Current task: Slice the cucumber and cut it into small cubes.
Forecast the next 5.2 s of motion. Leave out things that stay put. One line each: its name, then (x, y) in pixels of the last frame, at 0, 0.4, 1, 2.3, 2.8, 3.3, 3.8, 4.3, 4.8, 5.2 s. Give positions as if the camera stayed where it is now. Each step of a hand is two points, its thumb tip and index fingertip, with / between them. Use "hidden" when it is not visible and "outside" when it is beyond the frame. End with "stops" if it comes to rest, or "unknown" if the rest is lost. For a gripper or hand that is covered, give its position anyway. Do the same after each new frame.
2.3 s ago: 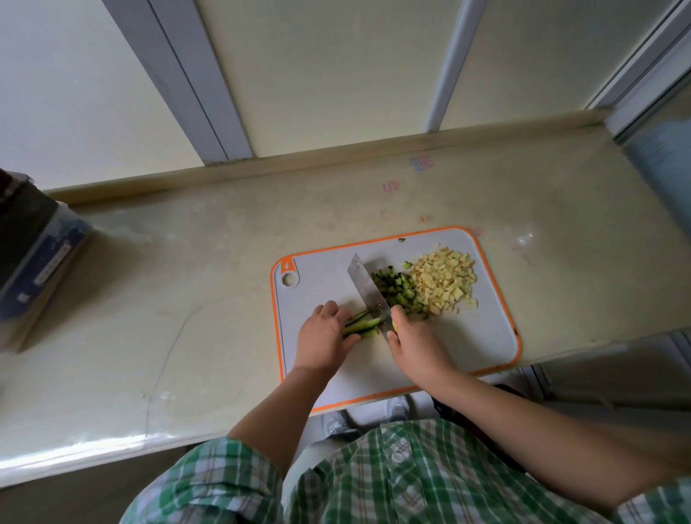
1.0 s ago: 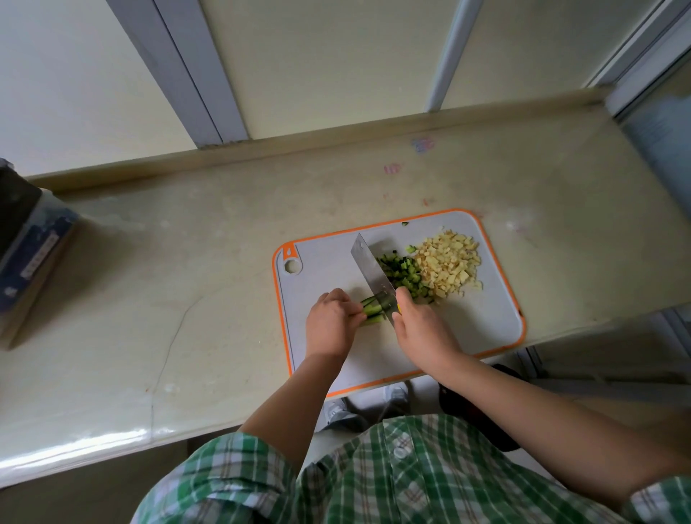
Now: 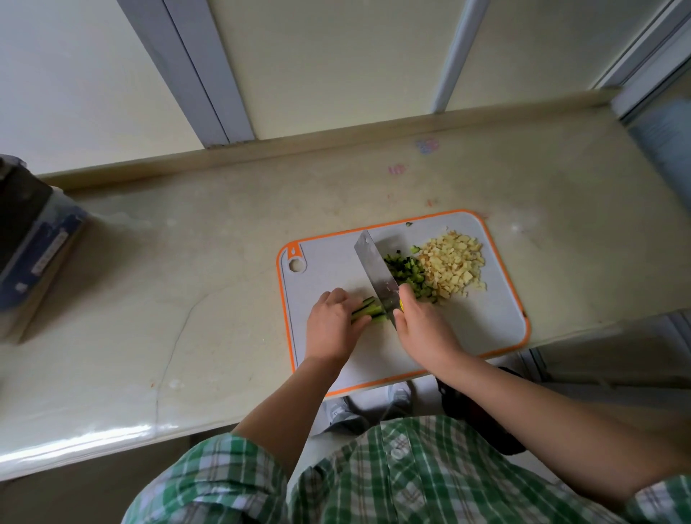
steel cleaver with black handle: (380, 276) (376, 282) (373, 278) (366, 284) stops
left hand: (367, 315)/(362, 302) (360, 317)/(358, 317) (357, 318)/(357, 312) (356, 318)/(355, 318) (356, 316)/(355, 313) (357, 316)/(356, 313) (350, 318)/(351, 318) (350, 318)/(351, 320) (350, 318)/(350, 317) (351, 317)/(350, 310)
right hand: (398, 307)/(401, 296) (395, 317)/(393, 302) (393, 309)/(395, 299) (387, 322)/(387, 307) (387, 313)/(388, 305) (384, 316)/(388, 305) (382, 317)/(382, 304) (378, 310)/(380, 299) (380, 319)/(378, 303) (379, 313)/(384, 304)

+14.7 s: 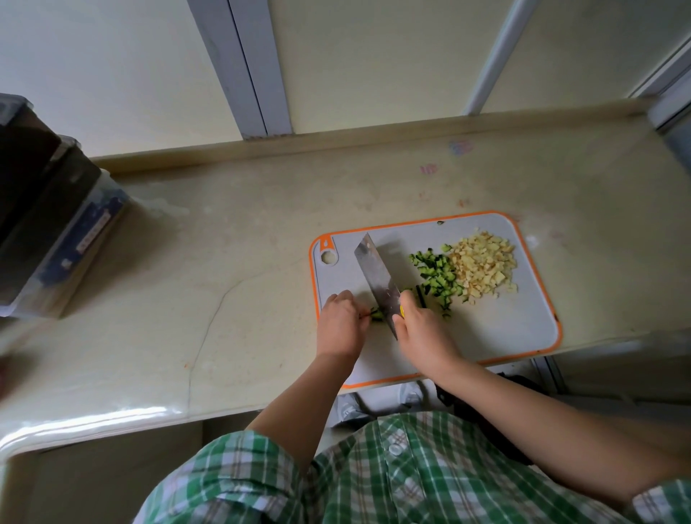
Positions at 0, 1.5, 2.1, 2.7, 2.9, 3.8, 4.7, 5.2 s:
steel cleaver with black handle: (380, 281) (372, 289) (371, 291) (368, 287) (366, 295) (359, 299) (472, 272) (490, 258)
bunch of cucumber strips: (377, 314) (371, 316) (369, 318) (366, 319) (367, 321) (362, 320) hidden hidden
thin dark green cucumber strip: (421, 298) (421, 298) (421, 298) (421, 298) (421, 298) (421, 298) (442, 326) (474, 310)
left hand: (361, 315)/(365, 319) (357, 318)/(360, 320) (355, 319)/(361, 317) (355, 322)/(357, 319) (352, 324)/(353, 325) (350, 326)/(353, 325) (405, 331)/(427, 318) (438, 304)/(435, 301)
right hand: (396, 313)/(401, 306) (390, 323)/(394, 311) (388, 322)/(392, 315) (387, 318)/(392, 316) (386, 323)/(389, 315) (380, 325)/(383, 310) (470, 288)/(474, 284) (490, 278)/(492, 276)

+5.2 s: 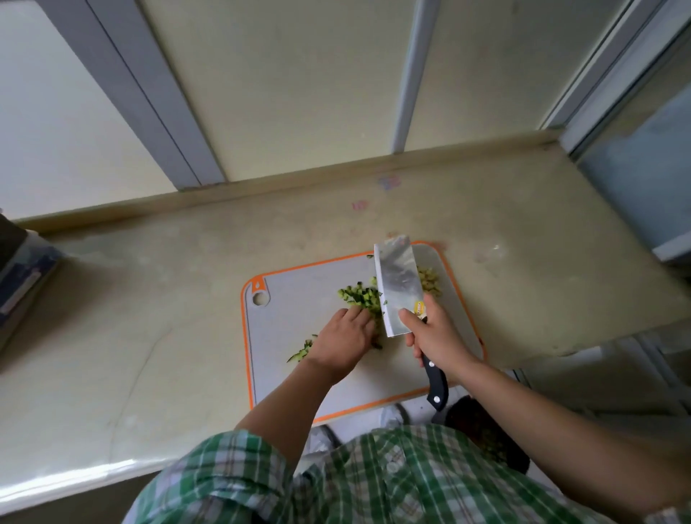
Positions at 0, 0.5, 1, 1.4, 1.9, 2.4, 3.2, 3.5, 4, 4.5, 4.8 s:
steel cleaver with black handle: (402, 291) (310, 335) (333, 325) (324, 319) (315, 318) (309, 323) stops
thin dark green cucumber strip: (376, 345) (258, 321) (288, 349) (305, 354) stops
left hand: (364, 338)/(362, 334) (257, 324)/(254, 322) (286, 354)/(286, 344) (301, 357)/(298, 349) (298, 358)/(294, 355) (294, 357)/(293, 358) (291, 360)/(288, 360) (291, 360)/(290, 360) (294, 355)/(293, 355) (299, 356)/(294, 351) (294, 357)/(291, 357)
right hand: (402, 310)/(406, 307) (329, 359)/(336, 356) (347, 349)/(355, 343) (343, 345)/(349, 338) (334, 347)/(339, 336) (331, 350)/(332, 334) (329, 347)/(335, 338) stops

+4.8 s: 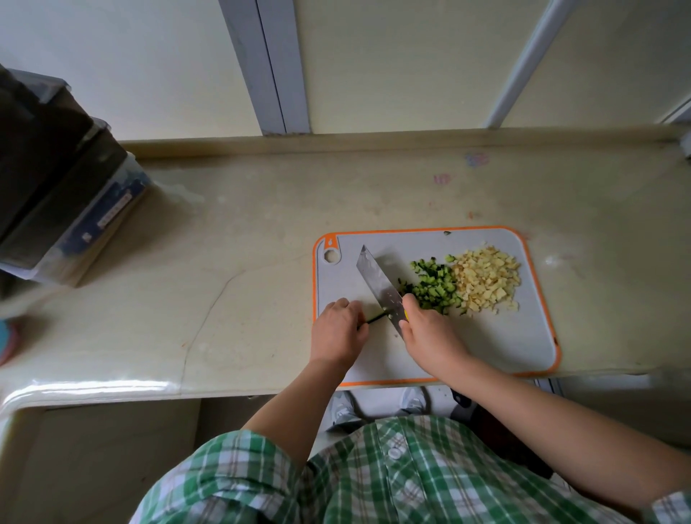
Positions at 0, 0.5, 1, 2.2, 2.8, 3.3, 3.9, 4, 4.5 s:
steel cleaver with black handle: (383, 287) (383, 282) (380, 285) (374, 286) (374, 286) (372, 290) (369, 292) stops
right hand: (403, 316)/(407, 309) (400, 313)/(406, 310) (397, 316)/(402, 309) (391, 318)/(398, 313) (390, 319)/(397, 315) (391, 323)/(395, 313) (388, 324)/(390, 311) stops

